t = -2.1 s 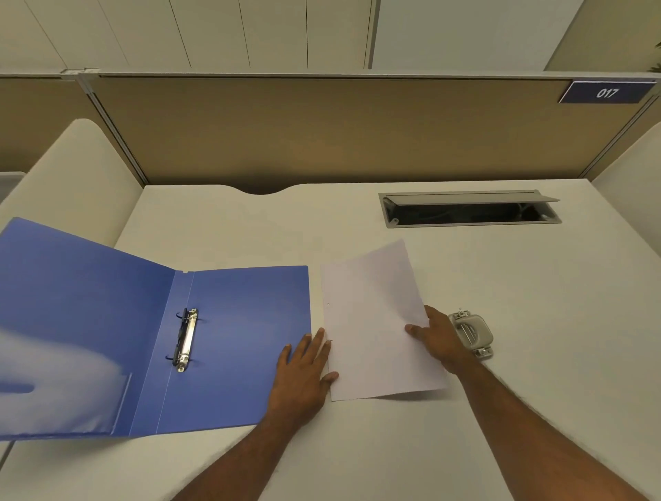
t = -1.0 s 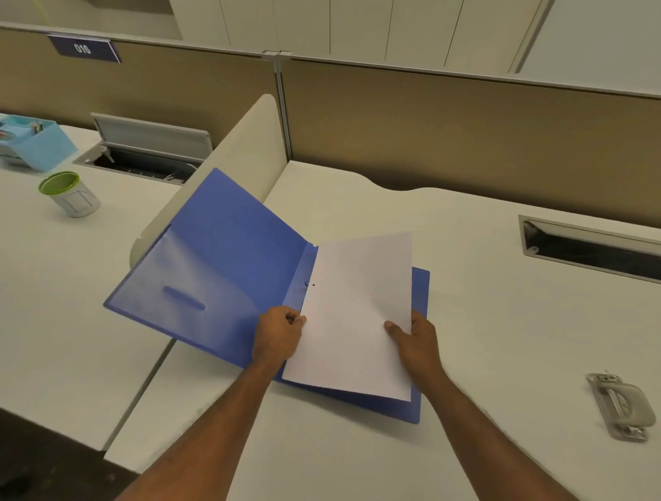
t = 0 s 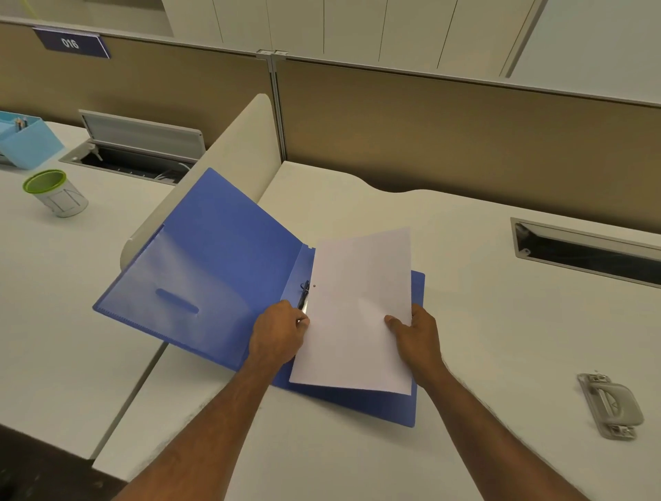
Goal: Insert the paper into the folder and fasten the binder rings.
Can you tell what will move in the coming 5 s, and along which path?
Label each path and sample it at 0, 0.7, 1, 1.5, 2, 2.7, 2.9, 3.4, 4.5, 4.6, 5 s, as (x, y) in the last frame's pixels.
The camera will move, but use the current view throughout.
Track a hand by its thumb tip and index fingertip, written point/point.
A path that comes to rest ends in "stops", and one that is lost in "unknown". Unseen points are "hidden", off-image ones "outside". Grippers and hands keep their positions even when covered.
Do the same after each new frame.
white punched paper sheets: (357, 312) (358, 312) (357, 319) (356, 326) stops
left hand: (303, 314)/(300, 320) (315, 292)/(314, 276) (319, 297)/(316, 279) (309, 315)/(295, 334) (310, 318)/(297, 335) (308, 317)/(296, 332) (306, 317)/(295, 330) (287, 295)/(287, 315) (301, 305)/(297, 306) (299, 303)/(294, 310) (301, 303)/(302, 298)
right hand: (390, 315)/(394, 304) (390, 312)/(394, 303) (391, 317)/(399, 307) (386, 338)/(397, 329) (388, 335)/(399, 325) (387, 333)/(407, 320) (388, 332)/(408, 318) (391, 334)/(405, 323) stops

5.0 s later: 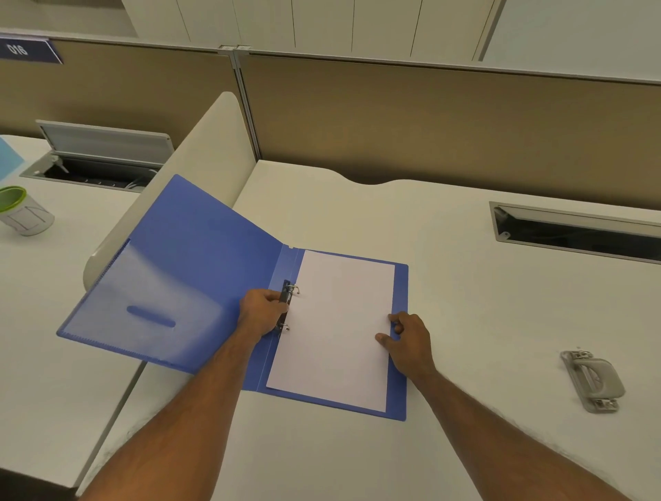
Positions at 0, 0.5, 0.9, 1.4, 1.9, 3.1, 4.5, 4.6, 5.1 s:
white punched paper sheets: (338, 327) (338, 327) (338, 327) (338, 327) (338, 327) (328, 324) (298, 313) (305, 320) (305, 320)
left hand: (284, 305)/(284, 300) (293, 300)/(290, 307) (291, 304)/(289, 305) (390, 385)/(375, 344) (390, 418)/(376, 357) (264, 324)/(278, 337) (368, 425)/(365, 378) (367, 420)/(365, 391) (367, 425)/(366, 391)
right hand: (376, 332)/(390, 319) (377, 333)/(389, 319) (381, 327)/(394, 315) (399, 337)/(401, 330) (398, 338)/(398, 336) (373, 356)/(390, 346) (286, 321)/(283, 306) (318, 313)/(312, 302) (389, 348)/(401, 335)

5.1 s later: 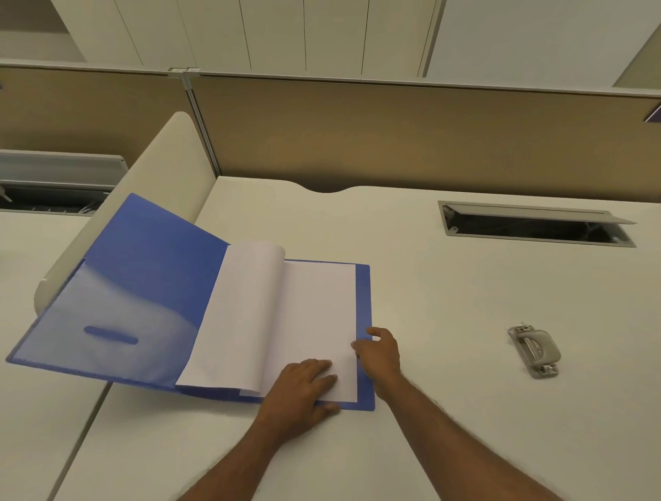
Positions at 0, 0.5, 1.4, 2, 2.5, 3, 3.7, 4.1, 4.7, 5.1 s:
white punched paper sheets: (276, 325) (280, 327) (277, 322) (268, 322) (268, 320) (273, 321) (262, 322) (271, 322) (267, 317) (232, 311)
left hand: (339, 418)/(336, 386) (351, 410)/(335, 381) (289, 344)/(285, 352) (171, 358)/(154, 361) (271, 354)/(253, 345) (262, 350)/(256, 381) (174, 361)/(170, 381) (311, 374)/(298, 364) (301, 371)/(299, 375) (220, 364)/(220, 378)
right hand: (355, 342)/(366, 329) (346, 339)/(340, 338) (334, 319)/(332, 331) (345, 334)/(343, 342) (336, 318)/(335, 334) (337, 350)/(359, 343) (326, 363)/(355, 345) (329, 365)/(358, 338) (344, 325)/(336, 344) (334, 351)/(339, 353)

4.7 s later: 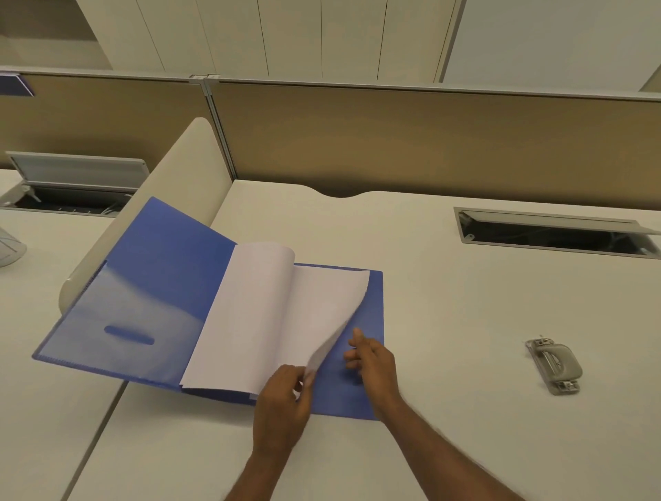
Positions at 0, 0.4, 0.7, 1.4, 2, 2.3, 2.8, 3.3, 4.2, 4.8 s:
blue ring binder folder: (201, 313) (201, 313) (201, 313) (201, 313) (201, 313) (201, 313) (201, 313) (201, 313) (223, 323) (323, 323)
white punched paper sheets: (279, 322) (244, 315) (226, 315) (248, 316) (314, 327) (315, 337) stops
left hand: (311, 377)/(309, 381) (231, 368)/(232, 382) (188, 367)/(188, 377) (210, 357)/(205, 355) (335, 387)/(329, 380) (279, 374)/(269, 364) (260, 337)/(256, 335) (268, 343)/(255, 333) (161, 376)/(145, 369) (277, 382)/(284, 353)
right hand: (355, 332)/(347, 351) (345, 358)/(349, 360) (344, 360)/(348, 359) (341, 360)/(347, 361) (349, 339)/(369, 318) (348, 339)/(363, 318) (268, 332)/(285, 295) (271, 338)/(283, 297) (359, 354)/(373, 325) (388, 324)/(394, 321)

